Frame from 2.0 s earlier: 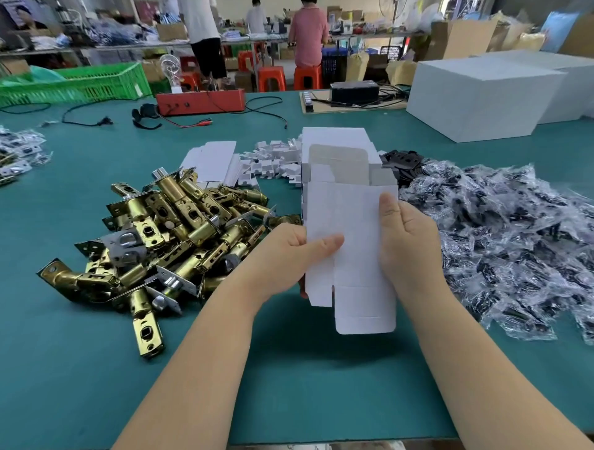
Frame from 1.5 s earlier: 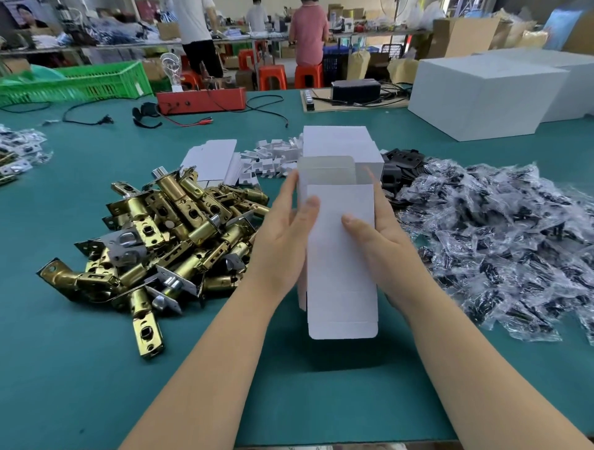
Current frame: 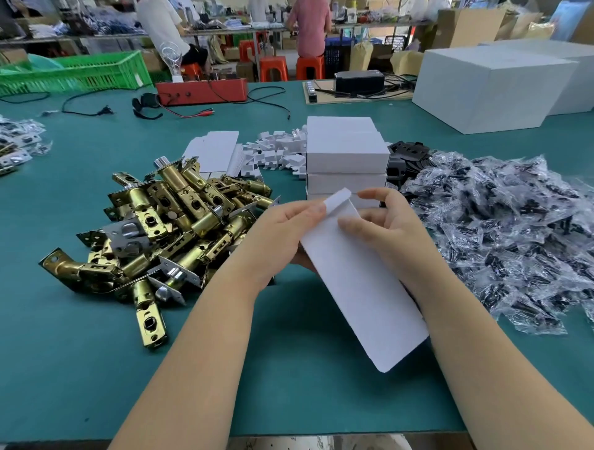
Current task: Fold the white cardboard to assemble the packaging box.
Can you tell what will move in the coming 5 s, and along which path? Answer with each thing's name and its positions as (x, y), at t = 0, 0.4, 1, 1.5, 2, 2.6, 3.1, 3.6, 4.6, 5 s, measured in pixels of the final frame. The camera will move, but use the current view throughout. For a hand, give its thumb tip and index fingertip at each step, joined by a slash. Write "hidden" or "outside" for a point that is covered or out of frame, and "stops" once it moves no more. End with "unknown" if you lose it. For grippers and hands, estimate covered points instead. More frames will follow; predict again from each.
white cardboard packaging box: (360, 278) (349, 188) (355, 196) (359, 196) (348, 195) (355, 193) (348, 184) (343, 195) (334, 246) (325, 245)
left hand: (322, 204)/(347, 207) (292, 185)/(279, 146) (274, 179)/(288, 166) (288, 177)/(306, 171) (269, 172)/(288, 157) (292, 186)/(297, 162) (297, 189)/(314, 178) (291, 190)/(305, 197) (284, 171)/(314, 184) (296, 187)/(333, 179)
right hand: (337, 215)/(354, 193) (372, 191)/(366, 178) (378, 201)/(366, 190) (376, 200)/(370, 185) (359, 205)/(360, 179) (358, 200)/(364, 183) (383, 188)/(363, 159) (360, 204)/(369, 163) (309, 270)/(332, 194) (299, 268)/(327, 185)

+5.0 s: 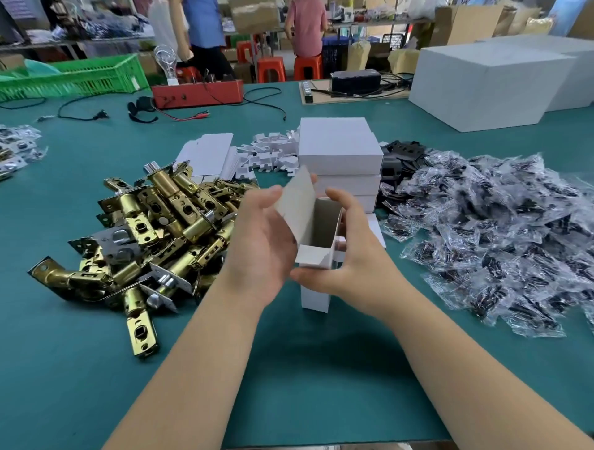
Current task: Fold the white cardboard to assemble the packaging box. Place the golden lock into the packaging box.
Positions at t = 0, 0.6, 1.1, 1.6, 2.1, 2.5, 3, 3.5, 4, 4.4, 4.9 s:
white cardboard packaging box: (316, 251) (322, 255) (313, 252) (309, 245) (321, 253) (333, 241) (327, 244) (326, 247) (322, 252) (321, 254) (318, 262)
golden lock latch: hidden (286, 222) (286, 222) (286, 222) (286, 222) (286, 222) (284, 227) (284, 237) (294, 150) (311, 186) (316, 239)
left hand: (285, 191)/(324, 183) (329, 209)/(335, 187) (317, 230)/(336, 224) (303, 204)/(325, 209) (295, 207)/(290, 258) (286, 208)/(299, 215) (288, 232)/(277, 216) (272, 191)/(261, 183) (273, 101)/(284, 70) (297, 144)/(312, 112) (325, 215)/(342, 193)
right hand: (291, 274)/(319, 188) (294, 275)/(328, 186) (279, 273)/(333, 185) (276, 277)/(330, 188) (284, 271)/(336, 186) (302, 246)/(364, 173) (295, 255)/(344, 176) (296, 261)/(340, 181) (289, 273)/(340, 184) (293, 273)/(315, 206) (289, 283)/(306, 215)

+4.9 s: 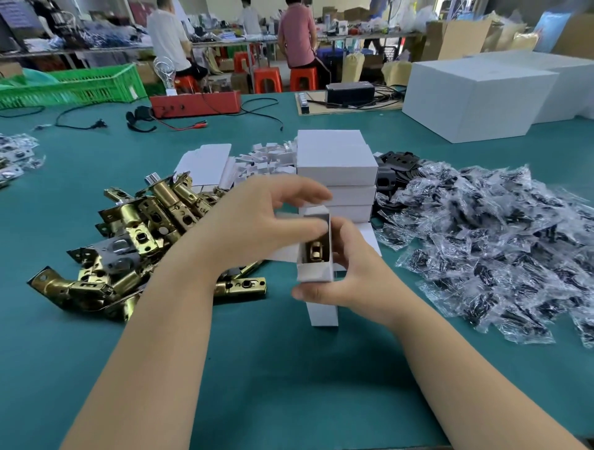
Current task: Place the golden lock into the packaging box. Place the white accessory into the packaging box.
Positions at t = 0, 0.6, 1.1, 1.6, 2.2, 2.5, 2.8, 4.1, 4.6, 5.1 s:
white cardboard packaging box: (317, 271) (320, 269) (315, 268) (316, 267) (318, 272) (316, 273) (318, 273) (331, 275) stops
golden lock latch: (316, 250) (316, 257) (310, 258) (309, 257) (309, 256) (307, 256) (309, 254) (325, 257) (327, 256) (328, 252)
white plastic accessory: hidden hidden hidden hidden (320, 193) (313, 203) (319, 222) hidden hidden hidden
black strike plate: hidden hidden hidden hidden hidden hidden hidden hidden (419, 172) (342, 191)
left hand: (325, 225)/(340, 204) (275, 177)/(282, 169) (285, 190)/(289, 178) (276, 180)/(267, 179) (319, 191)/(335, 166) (318, 196)/(337, 181) (326, 210)/(345, 189) (320, 217)/(349, 210) (326, 216)/(359, 196) (331, 189)/(336, 213)
right hand: (290, 292)/(305, 224) (303, 281)/(308, 220) (300, 279)/(304, 218) (299, 280)/(303, 217) (300, 277)/(303, 226) (297, 276)/(302, 223) (301, 277)/(303, 222) (378, 214)/(386, 215) (431, 176)/(419, 177) (351, 170)/(343, 188)

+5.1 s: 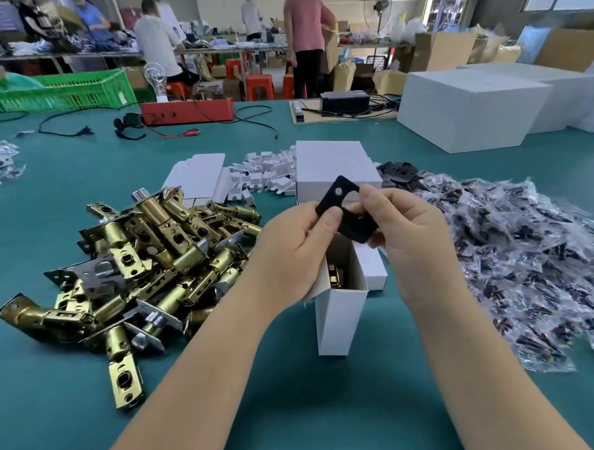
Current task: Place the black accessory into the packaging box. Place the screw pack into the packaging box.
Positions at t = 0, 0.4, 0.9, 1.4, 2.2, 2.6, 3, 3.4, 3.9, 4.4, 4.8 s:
golden lock latch: (334, 276) (326, 285) (332, 278) (333, 277) (335, 274) (336, 276) (345, 274) (345, 274) (330, 277) (346, 276) (342, 276)
black strike plate: (348, 210) (314, 247) hidden hidden hidden hidden hidden hidden hidden hidden hidden
clear bag of screws: hidden hidden hidden hidden (414, 219) (350, 229) (354, 255) (350, 263) (346, 272) (354, 269) (355, 269)
left hand: (336, 208)/(341, 233) (312, 216)/(334, 222) (350, 238)/(345, 268) (332, 251)/(351, 255) (334, 238)/(349, 254) (337, 245)/(343, 218) (335, 229)/(354, 231) (334, 232)/(357, 234) (298, 241)/(329, 209) (319, 232)/(346, 226) (325, 239)/(349, 249)
right hand: (358, 187)/(350, 207) (366, 205)/(337, 215) (355, 212)/(338, 221) (398, 246)/(397, 232) (421, 212)/(405, 207) (354, 207)/(366, 191) (348, 220)/(360, 210) (347, 223)/(346, 247) (352, 214)/(346, 239) (357, 265)/(326, 232) (369, 243)/(340, 211)

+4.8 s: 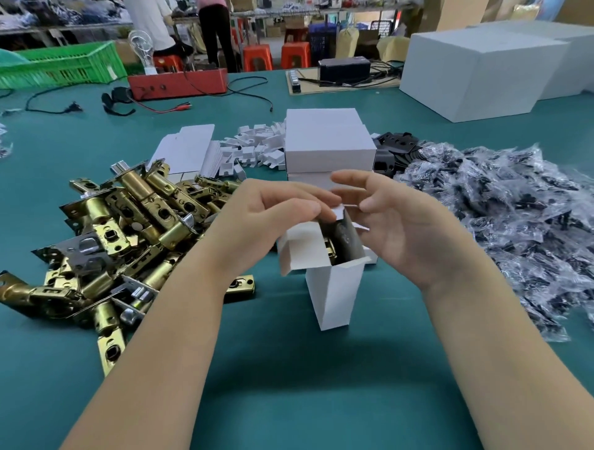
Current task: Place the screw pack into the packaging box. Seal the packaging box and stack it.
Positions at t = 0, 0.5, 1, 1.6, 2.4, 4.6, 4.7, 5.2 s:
white cardboard packaging box: (332, 273) (325, 272) (332, 269) (330, 264) (331, 264) (314, 272) (317, 267) (324, 229)
golden lock latch: (330, 249) (312, 253) hidden hidden hidden hidden hidden hidden
clear bag of screws: (344, 241) (325, 248) hidden hidden hidden hidden hidden hidden
left hand: (311, 210)/(337, 220) (305, 202)/(315, 221) (261, 200)/(301, 171) (353, 210)/(361, 185) (337, 249)/(354, 186) (298, 265)/(333, 238) (300, 227)/(326, 214) (286, 203)/(257, 182)
right hand: (358, 213)/(328, 180) (328, 274)/(313, 232) (332, 240)/(349, 231) (342, 203)/(350, 189) (342, 227)/(336, 207) (322, 188)/(291, 203) (330, 180)/(304, 188) (380, 185)/(380, 185)

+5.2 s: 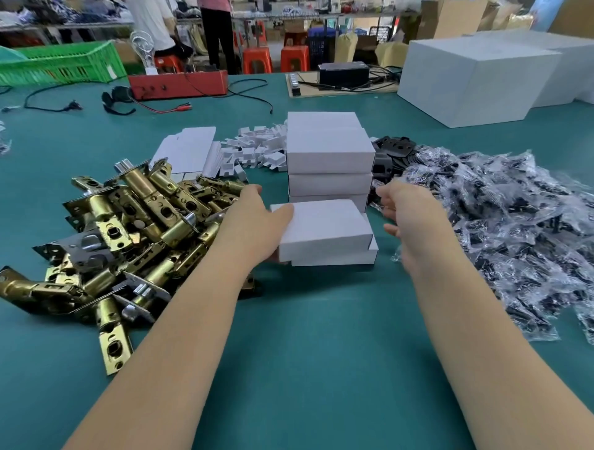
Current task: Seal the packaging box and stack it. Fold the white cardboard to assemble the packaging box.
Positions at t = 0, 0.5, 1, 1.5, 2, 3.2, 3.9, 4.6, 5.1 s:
white cardboard packaging box: (324, 229) (331, 229) (336, 224) (336, 224) (334, 225) (329, 224) (329, 224) hidden hidden
white cardboard packaging box: (184, 150) (184, 150) (184, 150) (184, 150) (184, 150) (193, 127) (233, 100) (338, 208) (353, 236)
left hand: (286, 204)/(258, 182) (315, 252)/(299, 222) (329, 259)/(300, 203) (332, 247)/(304, 199) (314, 241)/(301, 207) (198, 149)/(201, 122) (216, 144)/(209, 113) (366, 257)/(317, 191) (366, 282)/(325, 176)
right hand: (379, 187)/(379, 187) (355, 197)/(348, 205) (373, 193)/(342, 187) (372, 190)/(339, 183) (381, 185)/(345, 183) (361, 209)/(352, 183) (375, 193)/(370, 172) (353, 238)/(335, 210) (365, 222)/(360, 218)

